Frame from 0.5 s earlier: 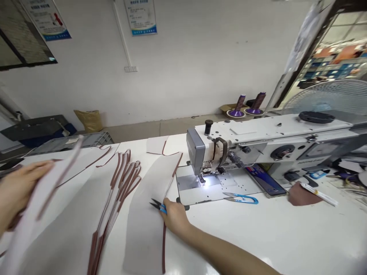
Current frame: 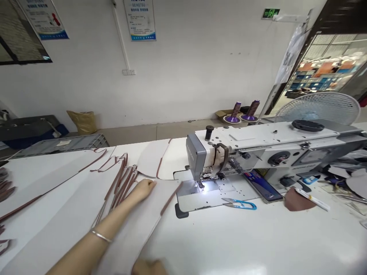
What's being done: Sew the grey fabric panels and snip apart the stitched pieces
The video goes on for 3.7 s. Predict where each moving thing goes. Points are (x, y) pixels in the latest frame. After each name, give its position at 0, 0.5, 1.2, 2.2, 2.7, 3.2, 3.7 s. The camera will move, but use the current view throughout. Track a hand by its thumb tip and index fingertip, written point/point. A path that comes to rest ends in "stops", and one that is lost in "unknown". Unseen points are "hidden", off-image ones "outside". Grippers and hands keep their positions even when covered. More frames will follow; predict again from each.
blue thread snips: (160, 231) (165, 262) outside (163, 215) (157, 231) outside (158, 268)
grey panel with brown trim: (138, 225) outside outside (84, 242) (65, 213) stops
grey panel with brown trim: (153, 157) (153, 157) (153, 157) (146, 217) (144, 210) outside outside
left hand: (157, 182)/(155, 188) (142, 249)/(145, 242) outside unknown
right hand: (133, 271)/(133, 266) outside (155, 271)/outside (164, 219)/(165, 221) (155, 241)/(155, 239) outside (160, 260)/outside

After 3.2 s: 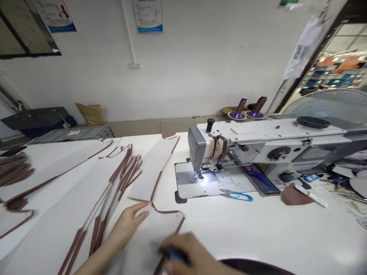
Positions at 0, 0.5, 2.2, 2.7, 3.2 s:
blue thread snips: (174, 254) (158, 239) (162, 200) (167, 216) (174, 240)
grey panel with brown trim: (150, 241) outside (88, 194) (127, 160) (127, 160)
grey panel with brown trim: (155, 167) (155, 167) (150, 191) (167, 202) hidden
left hand: (150, 209)/(151, 205) (141, 256)/(147, 252) (103, 150)/(102, 154) (168, 180)/(167, 182) unknown
right hand: (164, 244)/(162, 246) (159, 232)/(160, 251) (161, 206)/(161, 205) unknown

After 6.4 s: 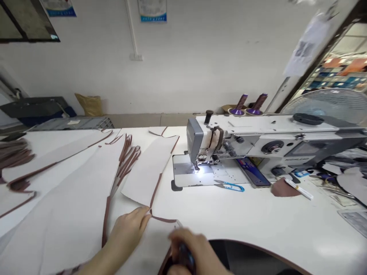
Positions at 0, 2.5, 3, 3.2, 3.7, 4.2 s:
blue thread snips: hidden (162, 186) (164, 195) (164, 198) (166, 210) (165, 222)
grey panel with brown trim: (146, 248) (88, 183) (83, 188) (80, 191) (68, 205) (68, 205)
grey panel with brown trim: (149, 170) (150, 180) (152, 201) (152, 211) (156, 252) (150, 262)
left hand: (147, 212)/(150, 210) (104, 139)/(102, 140) unknown

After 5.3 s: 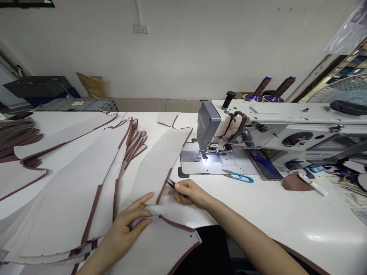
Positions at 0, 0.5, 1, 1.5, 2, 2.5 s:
blue thread snips: (175, 187) (169, 170) (170, 171) (154, 196) (184, 222) (171, 196)
grey panel with brown trim: (158, 246) (114, 194) (86, 160) (77, 166) stops
grey panel with brown trim: (159, 162) (160, 167) (159, 167) (150, 174) (145, 196) (163, 234)
right hand: (171, 182)/(170, 194) (169, 173)/(171, 175) (171, 174)/(172, 175) (145, 199)/(150, 201) (180, 217)/(169, 214) (171, 194)/(178, 206)

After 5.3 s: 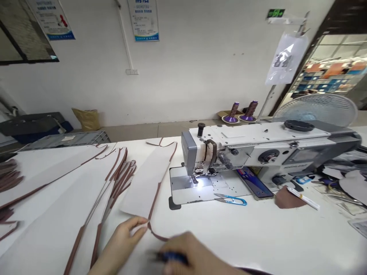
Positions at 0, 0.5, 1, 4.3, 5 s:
blue thread snips: hidden (155, 252) (154, 253) hidden (157, 267)
grey panel with brown trim: (140, 252) outside outside (64, 216) (64, 216)
grey panel with brown trim: (148, 180) (148, 180) (148, 180) (143, 258) outside
left hand: (148, 222)/(149, 221) (134, 261)/(138, 263) (136, 261)/(141, 261) (151, 226)/(154, 224) outside

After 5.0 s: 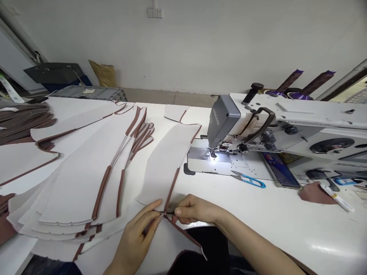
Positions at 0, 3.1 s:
blue thread snips: (173, 213) (197, 240)
grey panel with brown trim: (161, 248) (86, 170)
grey panel with brown trim: (166, 160) (161, 219)
left hand: (158, 219)/(162, 218) (165, 195)/(165, 193)
right hand: (175, 211)/(175, 224) (183, 264)/(173, 249)

